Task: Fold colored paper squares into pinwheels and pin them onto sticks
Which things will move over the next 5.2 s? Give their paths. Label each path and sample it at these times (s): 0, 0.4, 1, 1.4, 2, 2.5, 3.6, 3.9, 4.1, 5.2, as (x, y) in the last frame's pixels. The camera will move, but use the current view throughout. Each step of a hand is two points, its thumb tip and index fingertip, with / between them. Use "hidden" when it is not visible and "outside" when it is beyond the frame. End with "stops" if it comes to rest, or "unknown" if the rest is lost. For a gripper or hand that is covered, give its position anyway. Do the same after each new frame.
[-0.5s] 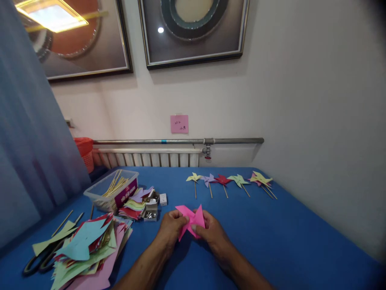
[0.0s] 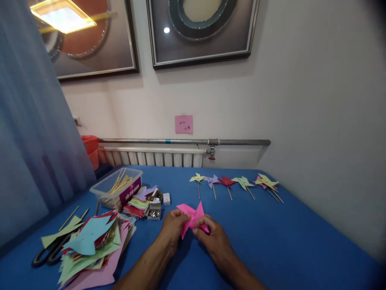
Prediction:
left hand: (193, 214)/(185, 219) (196, 219)/(189, 222) (199, 218)/(191, 225) (200, 219)/(192, 227) (199, 219)/(192, 226) (193, 215)/(187, 221) (193, 218)/(188, 223) (191, 217)/(187, 222) (191, 218)/(187, 223) (194, 216)/(191, 220)
right hand: (194, 230)/(195, 229) (198, 223)/(199, 228) (199, 222)/(203, 228) (201, 222)/(203, 227) (198, 223)/(200, 226) (204, 218)/(202, 206) (203, 211)/(202, 210) (201, 216)/(202, 219) (201, 217)/(201, 217) (197, 223)/(196, 216)

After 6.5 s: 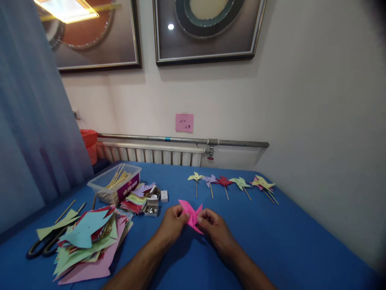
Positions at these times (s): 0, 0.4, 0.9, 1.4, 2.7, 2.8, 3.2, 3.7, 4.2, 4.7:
right hand: (196, 215)/(199, 222) (194, 218)/(199, 223) (193, 217)/(198, 223) (194, 216)/(199, 202) (191, 221)/(195, 204) (190, 220)/(194, 205) (191, 220)/(194, 210) (191, 221)/(192, 213) (192, 220)/(193, 213) (198, 212)/(197, 209)

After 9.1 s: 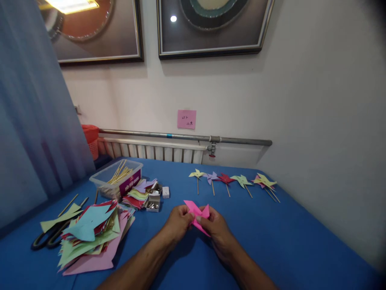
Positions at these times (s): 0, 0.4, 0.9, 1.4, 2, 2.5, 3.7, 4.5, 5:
left hand: (195, 214)/(192, 218) (194, 212)/(190, 217) (197, 211)/(191, 218) (198, 211)/(192, 219) (199, 209)/(193, 217) (200, 211)/(192, 218) (185, 201)/(184, 203) unknown

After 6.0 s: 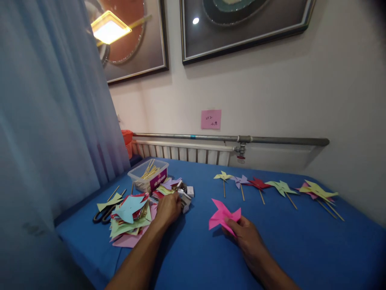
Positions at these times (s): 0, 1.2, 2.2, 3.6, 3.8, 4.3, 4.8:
left hand: (178, 202)/(180, 203) (202, 225)/(206, 229) (219, 215)/(222, 219) (217, 217)/(217, 224) stops

